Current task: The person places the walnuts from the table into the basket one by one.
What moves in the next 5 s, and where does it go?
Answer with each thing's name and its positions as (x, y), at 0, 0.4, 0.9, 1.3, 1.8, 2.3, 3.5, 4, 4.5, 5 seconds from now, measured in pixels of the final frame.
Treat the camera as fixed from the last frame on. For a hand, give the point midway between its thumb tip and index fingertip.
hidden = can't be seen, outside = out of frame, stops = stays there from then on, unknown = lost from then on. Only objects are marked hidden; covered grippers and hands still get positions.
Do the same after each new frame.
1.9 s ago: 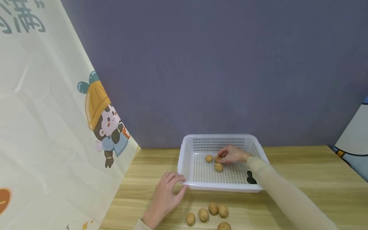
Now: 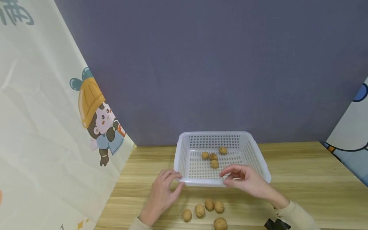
brown walnut: (220, 224) (220, 224) (220, 224) (218, 226) (218, 227) (219, 224) (223, 188) (220, 152) (214, 134) (215, 137)
right hand: (225, 180) (223, 201) (223, 219) (223, 227) outside (223, 227) (228, 189) (225, 152) (217, 135) (218, 137)

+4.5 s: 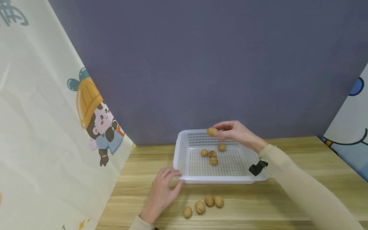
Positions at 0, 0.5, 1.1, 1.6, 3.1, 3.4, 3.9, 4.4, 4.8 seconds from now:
brown walnut: (212, 132) (214, 134) (217, 145) (216, 148) stops
right hand: (216, 132) (217, 134) (220, 145) (219, 148) (212, 141) (213, 156) (215, 182) (215, 200) (218, 203)

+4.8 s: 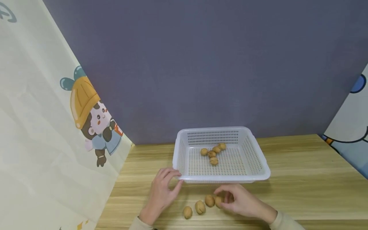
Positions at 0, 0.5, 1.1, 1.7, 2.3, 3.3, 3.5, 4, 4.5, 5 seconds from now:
brown walnut: (219, 202) (219, 205) (218, 204) (218, 200) (222, 167) (218, 126) (219, 130) (221, 144) (222, 152) (220, 155)
right hand: (218, 203) (219, 208) (218, 207) (221, 203) (224, 169) (220, 127) (220, 130) (222, 143) (223, 151) (223, 155)

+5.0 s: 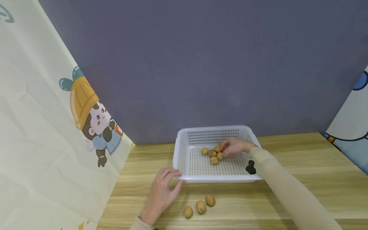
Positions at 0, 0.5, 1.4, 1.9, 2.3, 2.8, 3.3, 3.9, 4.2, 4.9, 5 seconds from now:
brown walnut: (210, 200) (210, 200) (210, 200) (210, 200) (210, 200) (210, 207) (211, 209) (211, 209) (210, 207) (214, 188) (214, 183)
right hand: (223, 155) (223, 147) (212, 168) (211, 199) (212, 205) (212, 211) (213, 215) (213, 213) (212, 211) (218, 191) (218, 186)

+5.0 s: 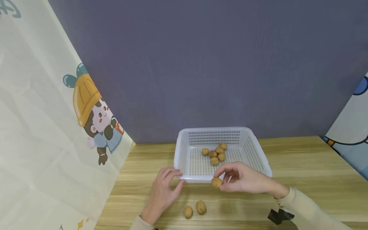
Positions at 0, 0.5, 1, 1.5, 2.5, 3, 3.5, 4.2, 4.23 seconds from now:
brown walnut: (217, 183) (215, 154) (217, 133) (223, 136) (227, 151) (229, 154) stops
right hand: (220, 186) (219, 155) (219, 133) (224, 135) (229, 150) (226, 138) (215, 144) (200, 193) (199, 194)

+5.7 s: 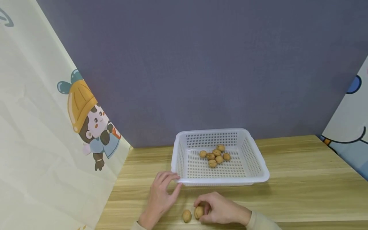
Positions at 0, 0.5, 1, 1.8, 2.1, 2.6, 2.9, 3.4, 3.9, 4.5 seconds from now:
brown walnut: (199, 212) (196, 211) (203, 179) (217, 135) (224, 137) (226, 147) (225, 150) stops
right hand: (198, 217) (195, 216) (205, 181) (219, 135) (225, 136) (229, 146) (228, 149) (228, 147) (223, 139) (210, 175)

